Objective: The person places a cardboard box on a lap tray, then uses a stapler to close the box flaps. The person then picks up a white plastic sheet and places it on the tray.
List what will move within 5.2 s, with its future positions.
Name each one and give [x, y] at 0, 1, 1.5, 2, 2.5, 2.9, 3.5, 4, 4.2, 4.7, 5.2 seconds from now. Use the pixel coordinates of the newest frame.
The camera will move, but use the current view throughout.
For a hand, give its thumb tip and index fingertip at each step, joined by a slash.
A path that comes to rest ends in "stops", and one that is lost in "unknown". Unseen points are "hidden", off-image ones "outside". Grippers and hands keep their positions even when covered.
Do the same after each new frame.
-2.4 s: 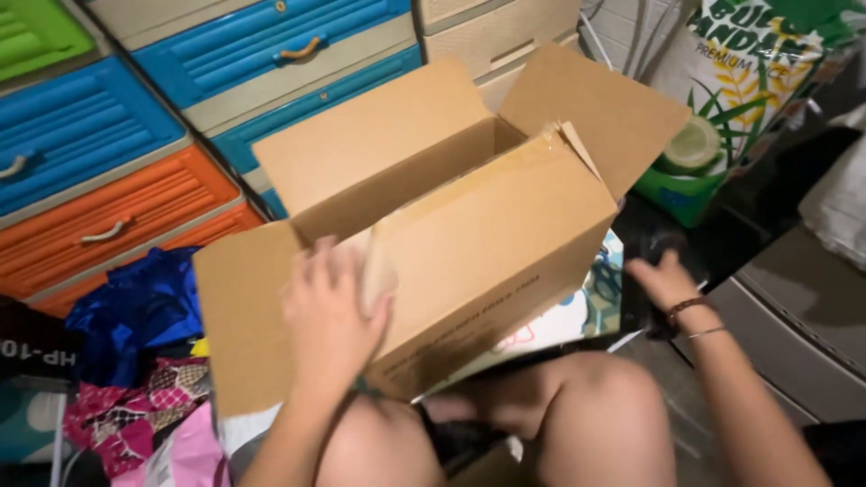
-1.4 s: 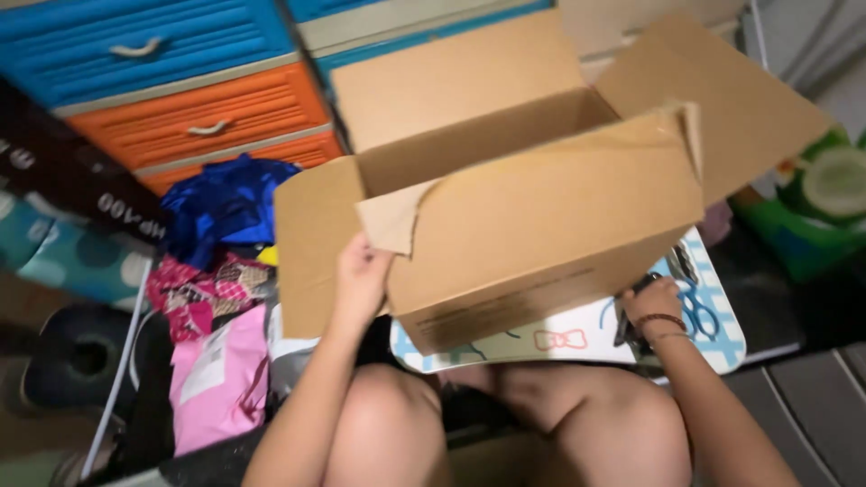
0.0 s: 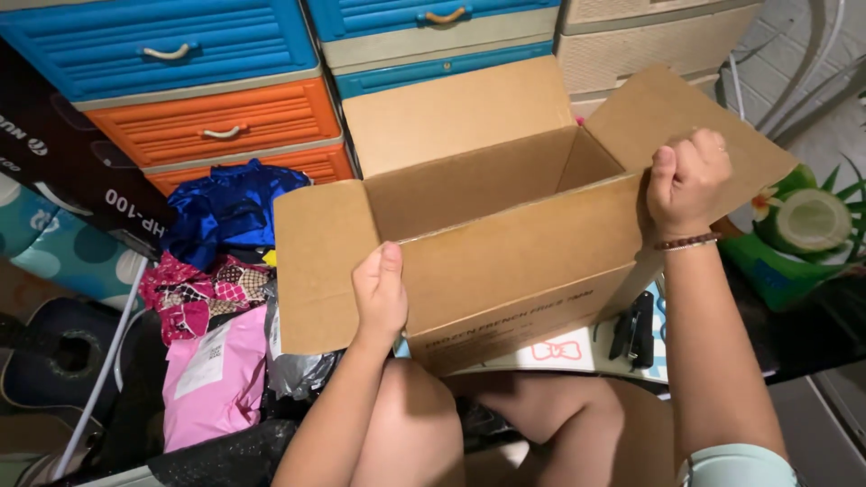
brown cardboard box: [501, 223] [517, 224] [510, 226] [533, 245] [534, 231] [531, 233] [530, 236] [504, 238] [520, 237] [514, 234] [483, 228]
black stapler: [635, 330] [663, 322] [686, 299] [477, 193] [433, 184] [424, 182] [418, 186] [667, 234] [687, 313] [640, 321] [623, 320]
left hand: [391, 248]/[407, 269] [418, 258]/[402, 223] [419, 252]/[418, 248] [412, 254]/[414, 259] [411, 254]/[407, 253] [451, 288]/[397, 226] [452, 267]/[418, 240] [429, 249]/[430, 249] [410, 241]/[422, 231] [386, 236]/[361, 199] [312, 213]/[297, 187]
right hand: [659, 141]/[667, 163] [660, 314]/[648, 323] [707, 283]/[682, 264] [466, 185]/[460, 182] [409, 169]/[420, 169] [405, 164]/[413, 167] [400, 163]/[412, 169] [751, 202]/[686, 185] [736, 280]/[719, 272] [624, 309]/[674, 295] [614, 304]/[656, 279]

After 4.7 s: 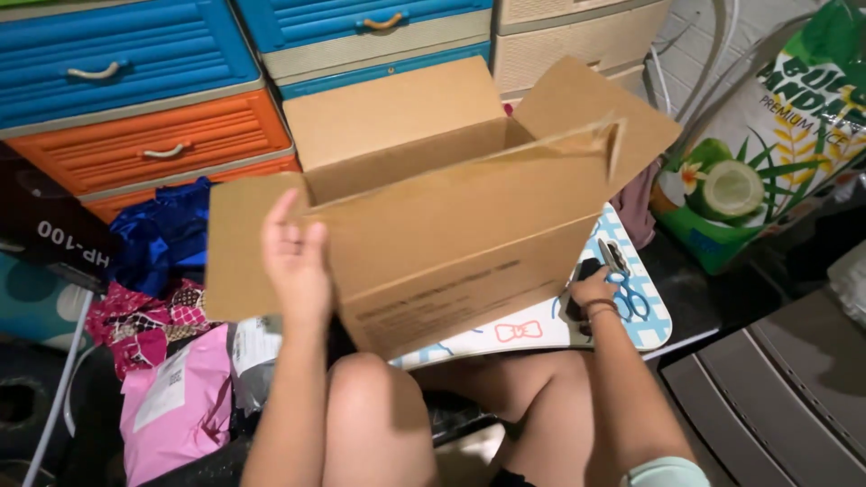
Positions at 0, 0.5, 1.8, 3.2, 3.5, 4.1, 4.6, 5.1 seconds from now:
brown cardboard box: [447, 216] [420, 214] [420, 233] [415, 224] [413, 224] [410, 217] [420, 219] [430, 208]
left hand: [323, 230]/[294, 195] [245, 214]/[226, 189] [555, 212]/[546, 211] [586, 218]/[563, 203] [593, 217]/[556, 213] [606, 231]/[562, 217] [594, 243]/[582, 225] [595, 247]/[606, 213]
right hand: [568, 282]/[610, 264] [558, 278]/[593, 251] [580, 213]/[581, 221] [627, 259]/[622, 257] [610, 260]/[614, 261] [606, 255]/[612, 255] [570, 298]/[600, 265] [560, 292]/[579, 259]

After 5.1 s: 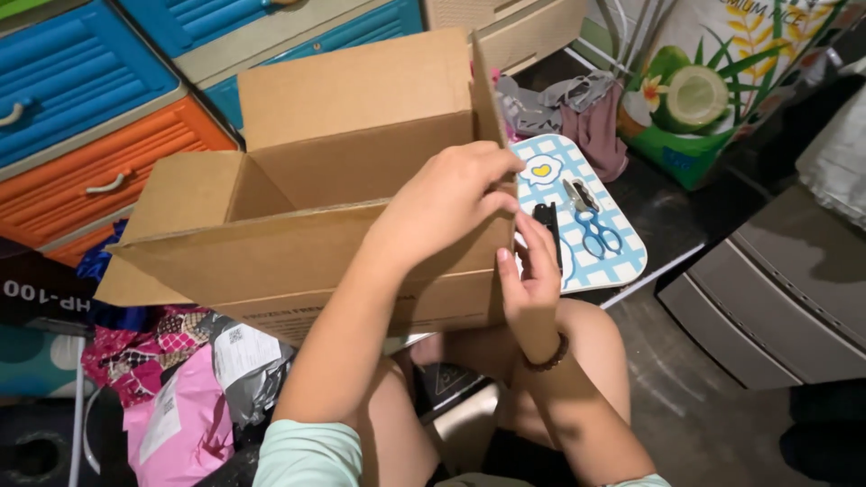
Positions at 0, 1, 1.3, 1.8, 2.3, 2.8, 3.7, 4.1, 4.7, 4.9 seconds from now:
brown cardboard box: [345, 196] [341, 200] [399, 139] [376, 178] [343, 179] [322, 179] [386, 170] [425, 144] [378, 169] [377, 170]
left hand: [512, 205]/[516, 168] [465, 157]/[471, 136] [260, 149]/[264, 127] [239, 265]/[207, 249] [233, 259]/[199, 242] [299, 270]/[271, 246] [332, 308]/[332, 293] [325, 188]/[310, 158] [461, 130]/[461, 104] [467, 134]/[471, 84]
right hand: [503, 254]/[516, 217] [526, 280]/[497, 272] [612, 168]/[594, 155] [562, 98]/[568, 90] [369, 230]/[356, 166] [367, 240]/[355, 185] [390, 213]/[392, 168] [484, 230]/[522, 216] [448, 265]/[442, 264] [448, 269]/[446, 267]

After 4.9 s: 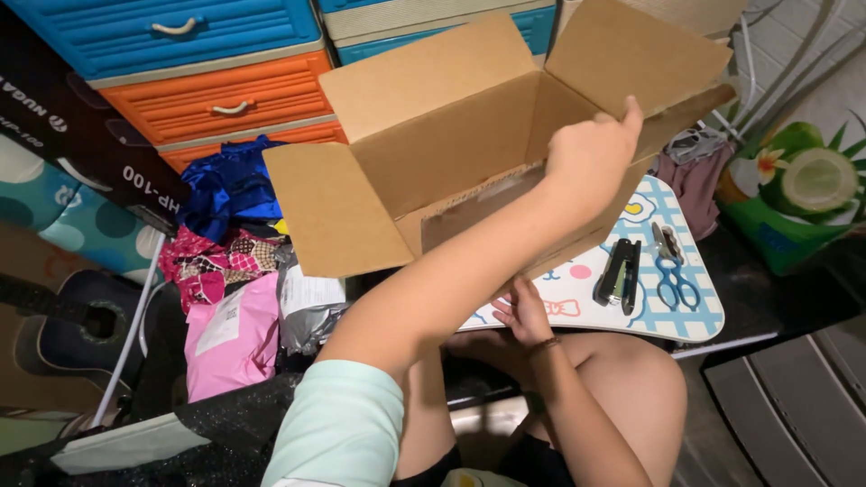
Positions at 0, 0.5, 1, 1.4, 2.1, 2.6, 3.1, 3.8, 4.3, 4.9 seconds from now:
brown cardboard box: [487, 162] [502, 171] [497, 171] [502, 175] [514, 171] [504, 162] [488, 188] [504, 194] [507, 179] [505, 180]
left hand: [604, 149]/[623, 101] [424, 154]/[424, 113] [323, 250]/[346, 229] [442, 267]/[440, 246] [498, 245]/[570, 204] [540, 222]/[574, 191] [470, 130]/[469, 97] [367, 245]/[361, 239] [389, 288]/[376, 265] [382, 285]/[382, 254]
right hand: [519, 277]/[515, 274] [526, 285]/[539, 273] [484, 287]/[519, 256] [546, 265]/[566, 236] [503, 303]/[548, 271] [541, 288]/[577, 252] [652, 271]/[642, 268] [672, 223]/[677, 208] [469, 275]/[471, 239] [469, 274]/[471, 246]

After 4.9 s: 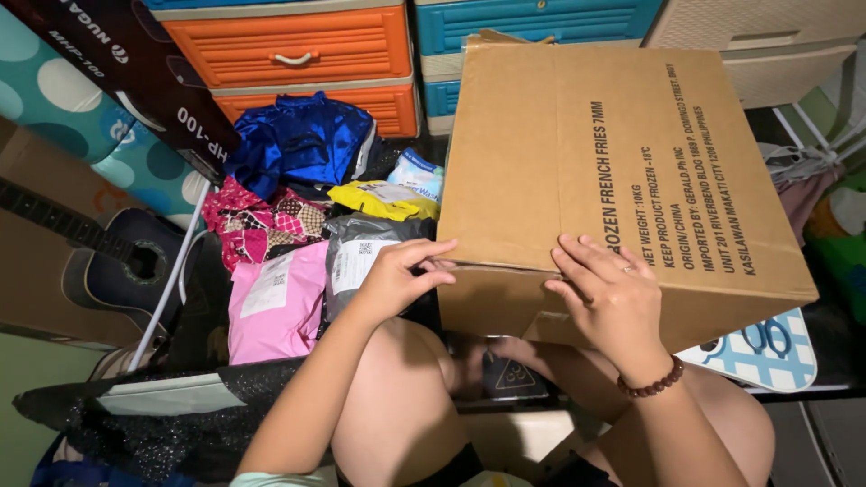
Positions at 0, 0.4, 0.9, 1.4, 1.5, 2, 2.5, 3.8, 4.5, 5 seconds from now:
brown cardboard box: [609, 189] [605, 192] [606, 190] [601, 193] [602, 193] [603, 191] [601, 196] [599, 200] stops
left hand: [449, 277]/[455, 245] [450, 278]/[447, 245] [447, 278]/[451, 249] [449, 278]/[449, 250] [449, 277]/[448, 250] [467, 292]/[470, 247] [470, 287]/[473, 256] [498, 284]/[505, 256] [495, 287]/[505, 268] [490, 285]/[494, 258]
right hand: [549, 284]/[557, 254] [548, 281]/[555, 255] [549, 283]/[556, 257] [543, 285]/[549, 257] [540, 282]/[545, 259] [539, 277]/[544, 262] [536, 281]/[541, 268] [526, 292]/[533, 261] [539, 283]/[532, 265] [531, 281]/[533, 263]

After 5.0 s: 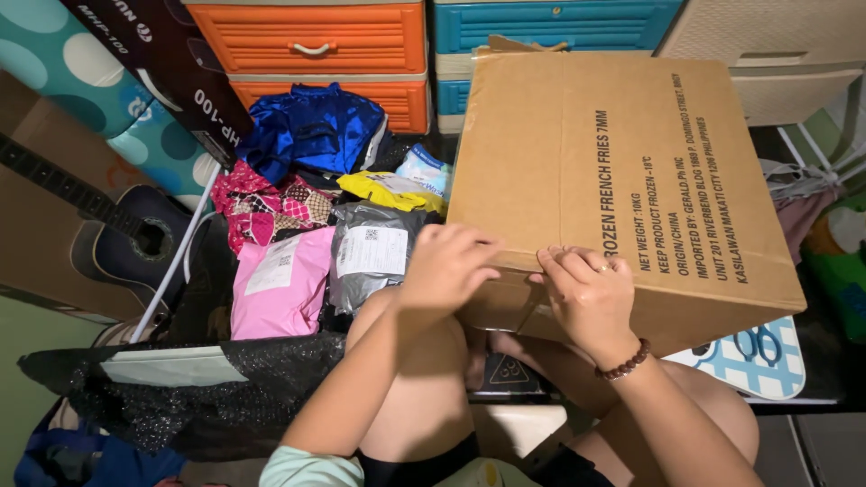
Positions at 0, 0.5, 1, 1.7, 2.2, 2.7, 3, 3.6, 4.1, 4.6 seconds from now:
brown cardboard box: [609, 198] [612, 198] [616, 197] [631, 200] [642, 200] [641, 201] [639, 214] [636, 223] [642, 219] [627, 217]
black stapler: hidden hidden hidden hidden hidden outside [841, 276] [754, 259] [737, 243] [732, 222]
left hand: [495, 273]/[502, 246] [483, 262]/[491, 251] [508, 265]/[516, 248] [528, 238]/[531, 226] [543, 235]/[548, 223] [566, 232]/[564, 230] [576, 245]/[573, 246] [575, 237]/[562, 238] [573, 236]/[558, 236] [619, 252]/[639, 178]
right hand: [537, 271]/[539, 254] [536, 270]/[541, 252] [552, 265]/[552, 253] [692, 323]/[696, 318] [684, 299]/[683, 288] outside [808, 281]/[813, 228] [691, 263]/[731, 215] [677, 237]/[711, 209] [666, 222]/[678, 197]

